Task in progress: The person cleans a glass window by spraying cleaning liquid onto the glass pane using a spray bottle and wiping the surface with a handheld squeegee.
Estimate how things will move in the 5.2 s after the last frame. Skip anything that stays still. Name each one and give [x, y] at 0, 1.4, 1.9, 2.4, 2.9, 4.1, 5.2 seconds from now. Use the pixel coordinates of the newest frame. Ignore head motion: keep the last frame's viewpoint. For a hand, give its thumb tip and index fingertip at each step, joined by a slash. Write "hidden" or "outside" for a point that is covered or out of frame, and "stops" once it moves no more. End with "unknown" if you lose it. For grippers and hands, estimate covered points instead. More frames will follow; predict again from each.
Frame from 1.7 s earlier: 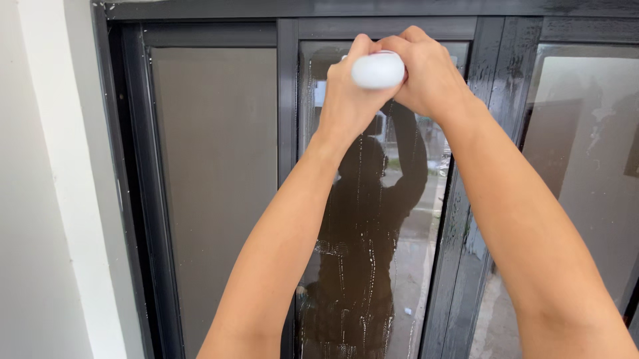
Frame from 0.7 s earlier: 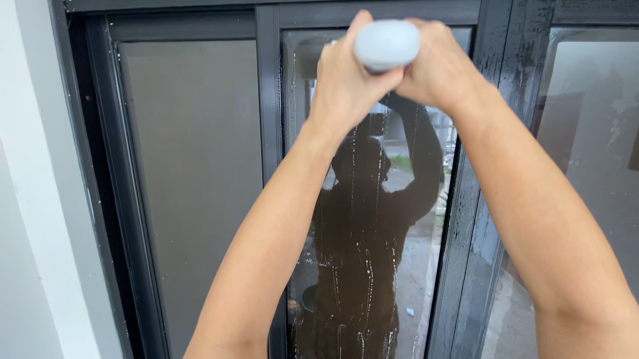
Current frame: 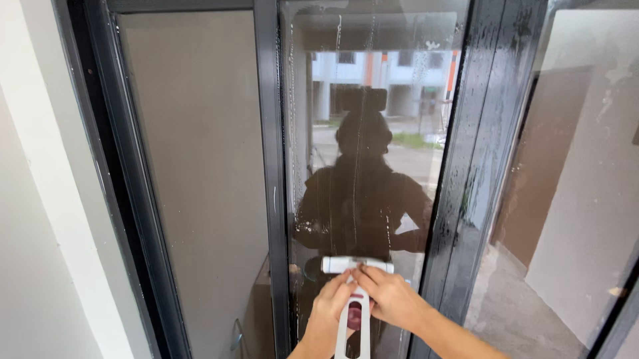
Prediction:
white handheld squeegee: [356, 297] [428, 288] outside [309, 290] outside outside outside
left hand: [364, 309]/[355, 281] [427, 292]/[431, 258] outside [332, 288]/[325, 261] outside outside outside
right hand: [373, 300]/[354, 271] [425, 264]/[428, 243] outside/[389, 353] [330, 270]/[329, 246] outside outside outside

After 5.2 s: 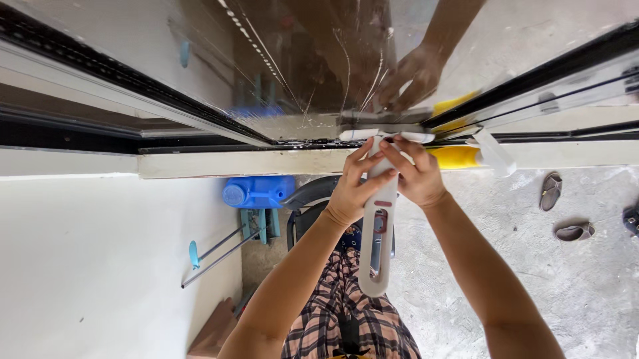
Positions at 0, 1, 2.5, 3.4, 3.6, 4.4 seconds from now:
white handheld squeegee: [381, 199] [297, 187] [357, 185] [373, 191] [398, 177] [385, 180]
left hand: [390, 190]/[395, 174] [260, 224]/[261, 203] [347, 232]/[345, 227] [371, 220]/[371, 221] [391, 211]/[384, 211] [378, 212]/[372, 213]
right hand: [390, 161]/[384, 146] [299, 177]/[298, 156] [350, 177]/[349, 160] [375, 169]/[372, 162] [405, 157]/[398, 149] [391, 158]/[384, 154]

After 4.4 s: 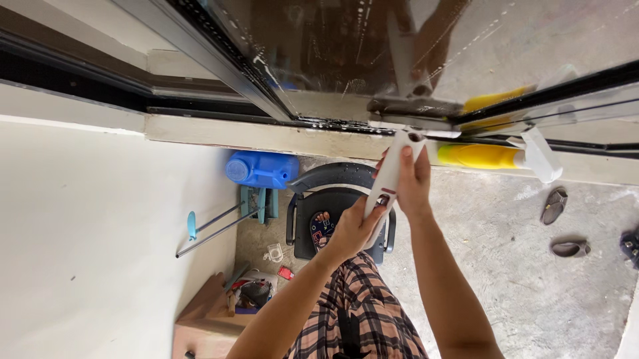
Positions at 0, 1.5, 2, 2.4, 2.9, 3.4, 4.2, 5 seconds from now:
white handheld squeegee: [392, 174] [314, 207] [406, 219] [311, 230] outside hidden hidden outside
yellow spray bottle: [493, 157] [493, 157] [499, 172] [429, 252] hidden hidden hidden hidden
left hand: [381, 207]/[375, 208] [322, 243]/[301, 206] [408, 251]/[392, 211] [334, 260]/[300, 217] outside unknown
right hand: [403, 150]/[395, 145] [398, 199]/[407, 188] [486, 174]/[504, 162] [412, 191]/[429, 155] unknown

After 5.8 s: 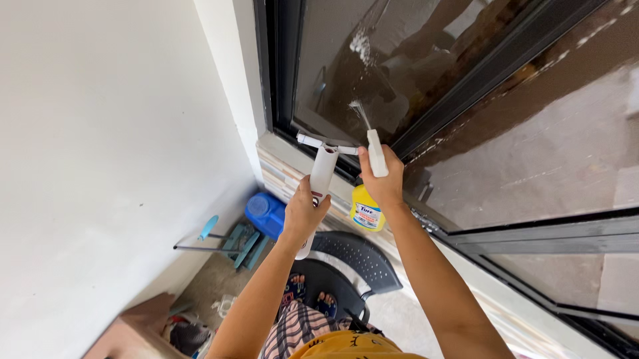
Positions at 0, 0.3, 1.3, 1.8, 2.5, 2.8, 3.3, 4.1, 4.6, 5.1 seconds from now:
white handheld squeegee: [321, 179] [311, 196] [394, 244] [435, 268] [440, 259] [425, 222] outside hidden outside outside
yellow spray bottle: [370, 197] [358, 220] [456, 253] [522, 269] [519, 279] [519, 279] hidden hidden hidden hidden
left hand: [329, 198]/[311, 176] [318, 213]/[300, 193] [391, 260]/[387, 236] [435, 285]/[429, 260] [443, 281]/[432, 244] [424, 230]/[413, 199] outside unknown
right hand: [360, 151]/[365, 156] [344, 176]/[351, 178] [449, 247]/[463, 243] [503, 262]/[521, 260] [450, 270]/[458, 254] [436, 211]/[437, 190] outside unknown

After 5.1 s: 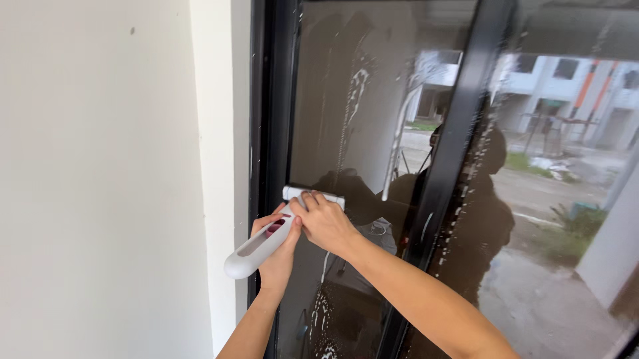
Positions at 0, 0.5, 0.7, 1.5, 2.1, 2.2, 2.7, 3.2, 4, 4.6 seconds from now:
white handheld squeegee: [282, 224] [322, 31] [314, 80] [370, 48] [344, 244] [342, 235] [362, 33] outside [333, 261] [351, 125]
left hand: [300, 219]/[282, 214] [356, 25]/[328, 12] [349, 72]/[324, 63] [407, 46]/[382, 31] [366, 241]/[351, 230] [365, 231]/[349, 220] [399, 32]/[377, 17] outside [352, 259]/[340, 249] [372, 141]/[369, 109]
right hand: [304, 217]/[295, 196] [356, 39]/[344, 8] [351, 85]/[344, 54] [397, 57]/[386, 21] [363, 240]/[354, 213] [361, 231]/[351, 201] [389, 50]/[383, 11] [391, 22]/outside [357, 259]/[344, 235] [377, 129]/[379, 95]

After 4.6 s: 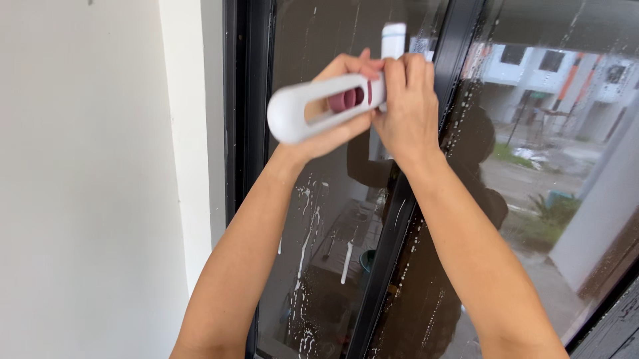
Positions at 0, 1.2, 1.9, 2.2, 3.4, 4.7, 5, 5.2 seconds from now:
white handheld squeegee: [354, 97] [334, 242] [334, 3] outside [326, 28] [227, 244] [273, 91] [261, 84]
left hand: [376, 114]/[375, 79] [354, 237]/[346, 223] [355, 32]/outside [352, 4]/outside [347, 34]/[323, 13] [243, 246]/[226, 241] [299, 95]/[277, 79] [294, 87]/[272, 74]
right hand: [380, 103]/[385, 66] [356, 233]/[347, 208] [368, 42]/[359, 4] [358, 26]/outside [353, 38]/[351, 6] [256, 232]/[236, 207] unknown

